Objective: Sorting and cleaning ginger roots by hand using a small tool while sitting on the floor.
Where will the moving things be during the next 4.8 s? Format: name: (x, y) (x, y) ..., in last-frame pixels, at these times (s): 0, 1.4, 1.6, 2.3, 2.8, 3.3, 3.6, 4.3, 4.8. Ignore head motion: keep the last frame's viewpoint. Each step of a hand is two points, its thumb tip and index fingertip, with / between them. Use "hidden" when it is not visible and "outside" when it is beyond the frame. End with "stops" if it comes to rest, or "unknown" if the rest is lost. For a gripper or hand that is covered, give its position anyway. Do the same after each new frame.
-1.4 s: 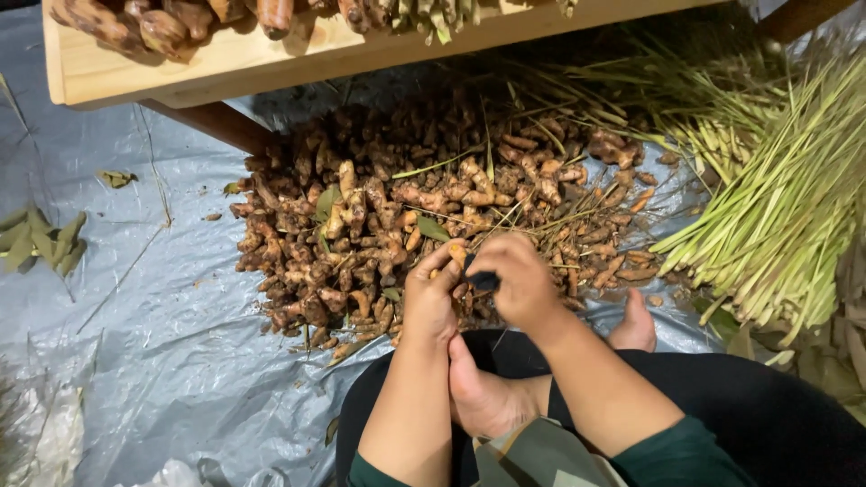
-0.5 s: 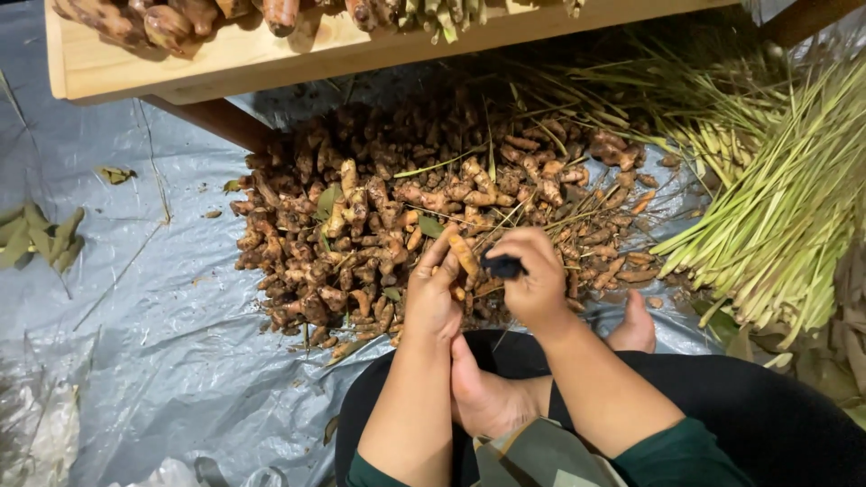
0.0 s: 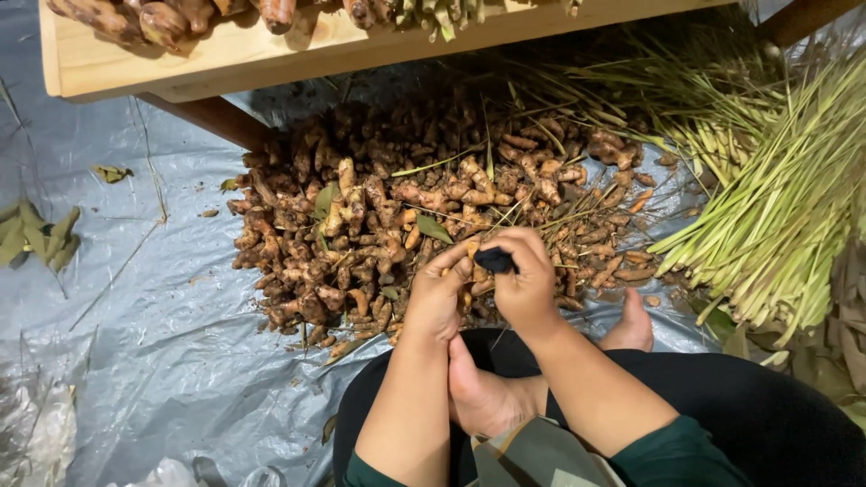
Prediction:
black cleaning cloth: (494, 260) (492, 261) (485, 256) (569, 212) outside (659, 183) (535, 245) (448, 289) (475, 259)
small orange root: (472, 250) (449, 245) (451, 241) (534, 188) outside hidden hidden hidden hidden
slender orange root: hidden (447, 284) hidden hidden hidden hidden (444, 253) (445, 254) (467, 279)
left hand: (468, 259)/(467, 244) (432, 239)/(436, 227) (447, 245)/(443, 236) (460, 241)/(465, 231) (451, 251)/(460, 230) (447, 238)/(457, 228) (426, 227)/(450, 221) (436, 229)/(458, 238) (449, 242)/(462, 267)
right hand: (492, 246)/(483, 251) (500, 250)/(479, 244) (499, 248)/(473, 239) (541, 206)/(544, 197) outside (693, 161)/(682, 163) (545, 224)/(542, 226) (471, 271)/(434, 275) (495, 248)/(460, 246)

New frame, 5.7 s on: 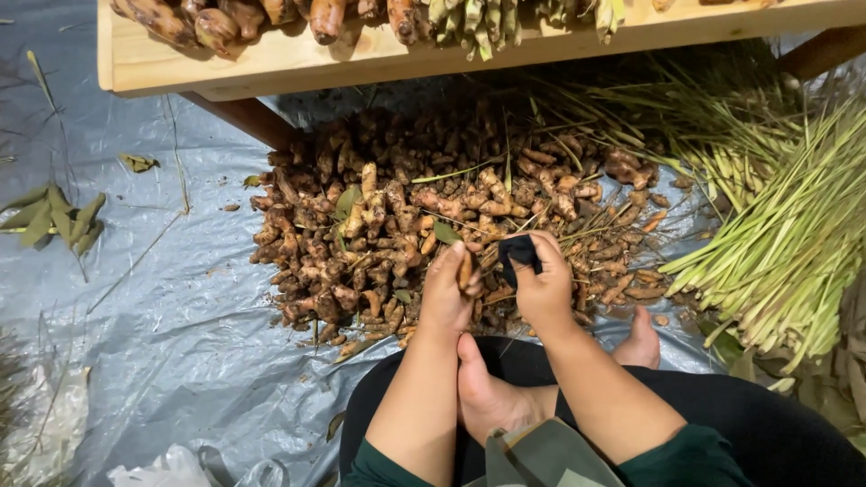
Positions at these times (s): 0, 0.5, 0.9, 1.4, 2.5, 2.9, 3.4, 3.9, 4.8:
black cleaning cloth: (518, 257) (467, 289) (464, 293) (497, 262) (494, 277) (474, 294) (489, 276) (488, 275) (508, 266)
left hand: (458, 246)/(476, 246) (454, 247)/(462, 245) (453, 253)/(471, 235) (497, 285)/(485, 232) (498, 289)/(497, 264) (494, 279)/(494, 255) (488, 282)/(491, 256) (489, 284)/(494, 266) (478, 265)/(473, 250)
right hand: (520, 246)/(505, 242) (480, 279)/(455, 273) (483, 279)/(454, 277) (514, 255)/(487, 249) (504, 260)/(481, 263) (484, 276)/(462, 283) (515, 256)/(478, 262) (502, 264)/(478, 257) (515, 256)/(496, 248)

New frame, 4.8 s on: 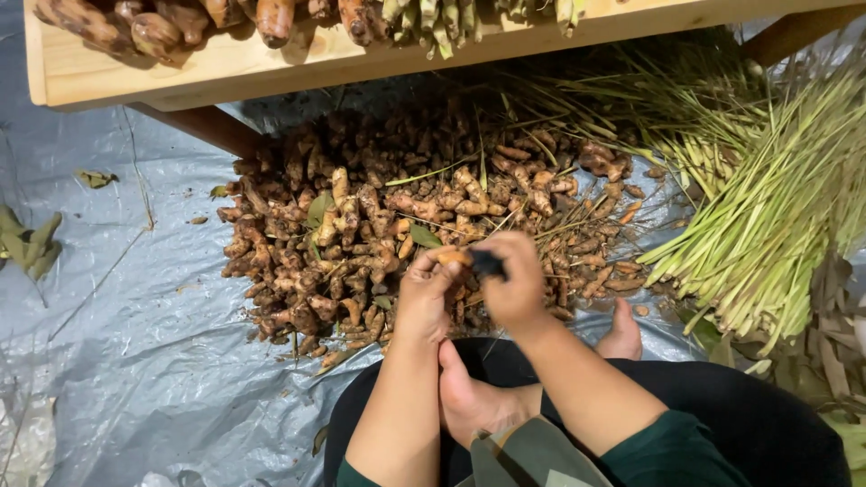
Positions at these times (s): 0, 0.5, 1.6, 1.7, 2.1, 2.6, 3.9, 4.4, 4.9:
black cleaning cloth: (486, 264) (475, 253) (489, 247) (494, 246) (496, 250) (486, 250) outside (456, 229) (476, 236)
slender orange root: (453, 257) (456, 259) (477, 266) (469, 261) (471, 268) (461, 257) outside hidden hidden
left hand: (457, 263)/(452, 248) (469, 269)/(457, 249) (485, 273)/(477, 251) (470, 262)/(464, 243) (467, 266)/(467, 247) (451, 258)/(452, 244) (445, 248)/(460, 247) (498, 261)/(493, 279) (487, 260)/(488, 272)
right hand: (492, 253)/(472, 246) (471, 251)/(471, 239) (491, 236)/(471, 232) (498, 236)/(480, 226) (499, 236)/(482, 229) (489, 245)/(477, 229) outside (455, 240)/(444, 221) (436, 237)/(426, 214)

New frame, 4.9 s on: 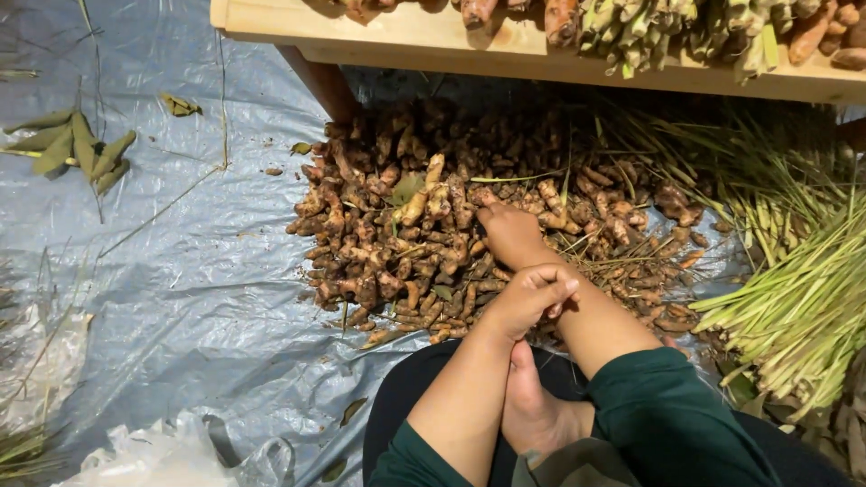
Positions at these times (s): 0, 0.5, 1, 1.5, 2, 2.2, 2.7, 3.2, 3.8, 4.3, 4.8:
black cleaning cloth: (548, 252) (573, 265) (562, 274) (522, 286) (531, 286) (521, 288) (520, 284) (515, 305) (531, 301) (531, 289) (542, 292)
knobby orange root: hidden (541, 247) (505, 266) (506, 276) (508, 286) (509, 277) (512, 252) (494, 264) (517, 266) (511, 260) (511, 292)
left hand: (576, 282)/(572, 293) (538, 253)/(537, 229) (484, 240)/(510, 241) (510, 255)/(524, 243) (508, 255)/(528, 246) (505, 254)/(527, 248) (502, 248)/(522, 241) (472, 244)/(492, 246) (504, 246)/(530, 249) (503, 252)/(516, 243) (506, 254)/(518, 257)
right hand: (490, 242)/(486, 217) (546, 273)/(555, 251) (567, 276)/(559, 253) (543, 269)/(514, 276) (556, 281)/(524, 285) (539, 276)/(514, 280) (539, 275)/(519, 265) (536, 294)/(504, 293) (552, 286)/(516, 281) (547, 276)/(520, 272) (564, 275)/(527, 275)

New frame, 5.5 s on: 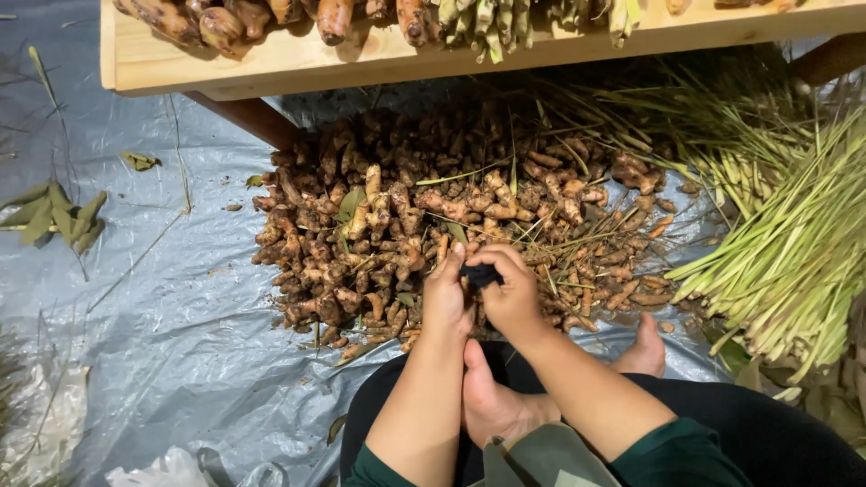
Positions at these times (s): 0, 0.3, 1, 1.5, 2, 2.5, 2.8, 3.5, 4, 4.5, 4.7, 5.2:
black cleaning cloth: (482, 275) (491, 267) (464, 295) (462, 300) (475, 291) (473, 287) (467, 305) (459, 298) (481, 274) (471, 280) (470, 282) (482, 276)
knobby orange root: (474, 283) (475, 281) (439, 265) (439, 268) (466, 265) (461, 292) (454, 266) (445, 265) (454, 277) (464, 284) (469, 287) (479, 294)
left hand: (455, 248)/(468, 248) (466, 243)/(483, 249) (414, 239)/(438, 245) (402, 247)/(439, 245) (425, 252)/(481, 256) (448, 249)/(468, 256) (437, 248)/(457, 255) (426, 249)/(447, 255) (420, 245)/(457, 254) (435, 241)/(450, 244) (439, 248)/(450, 256) (465, 247)/(479, 262)
right hand: (484, 264)/(467, 264) (495, 257)/(480, 255) (464, 299)/(453, 285) (469, 300)/(450, 289) (488, 268)/(464, 272) (490, 266)/(462, 274) (474, 279)/(450, 291) (481, 281)/(449, 282) (482, 280)/(473, 263) (490, 273)/(466, 265) (493, 275)/(464, 271) (508, 263)/(473, 266)

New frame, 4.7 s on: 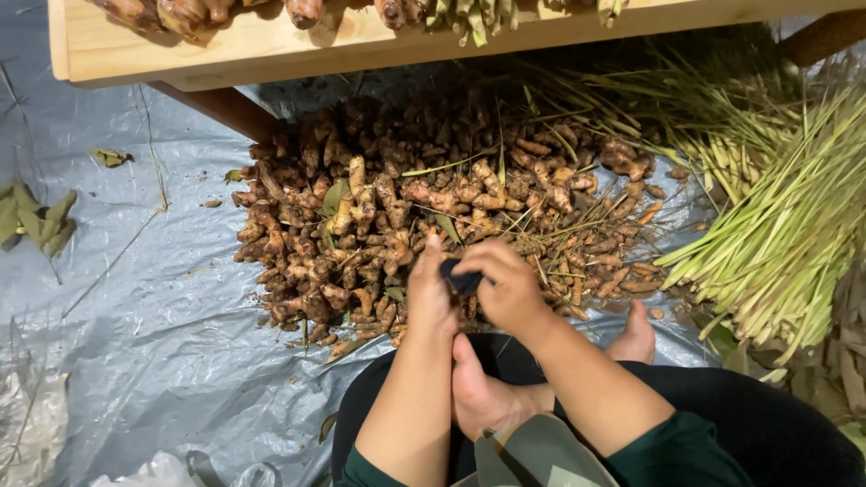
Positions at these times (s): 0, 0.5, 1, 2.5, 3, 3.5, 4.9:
black cleaning cloth: (460, 277) (472, 271) (499, 252) (484, 262) (501, 257) (505, 259) (484, 275)
knobby orange root: (459, 282) (470, 289) (469, 261) (445, 243) (473, 256) (478, 272) (460, 250)
left hand: (429, 242)/(440, 250) (454, 241)/(469, 256) (464, 253)/(459, 235) (454, 250)/(434, 235) (472, 258)/(469, 237) (471, 265)/(473, 244) (456, 256)/(453, 246)
right hand: (484, 269)/(454, 266) (499, 257)/(463, 261) (488, 250)/(493, 234) (489, 265)/(478, 248) (504, 254)/(492, 239) (501, 247)/(498, 246) (483, 264)/(476, 266)

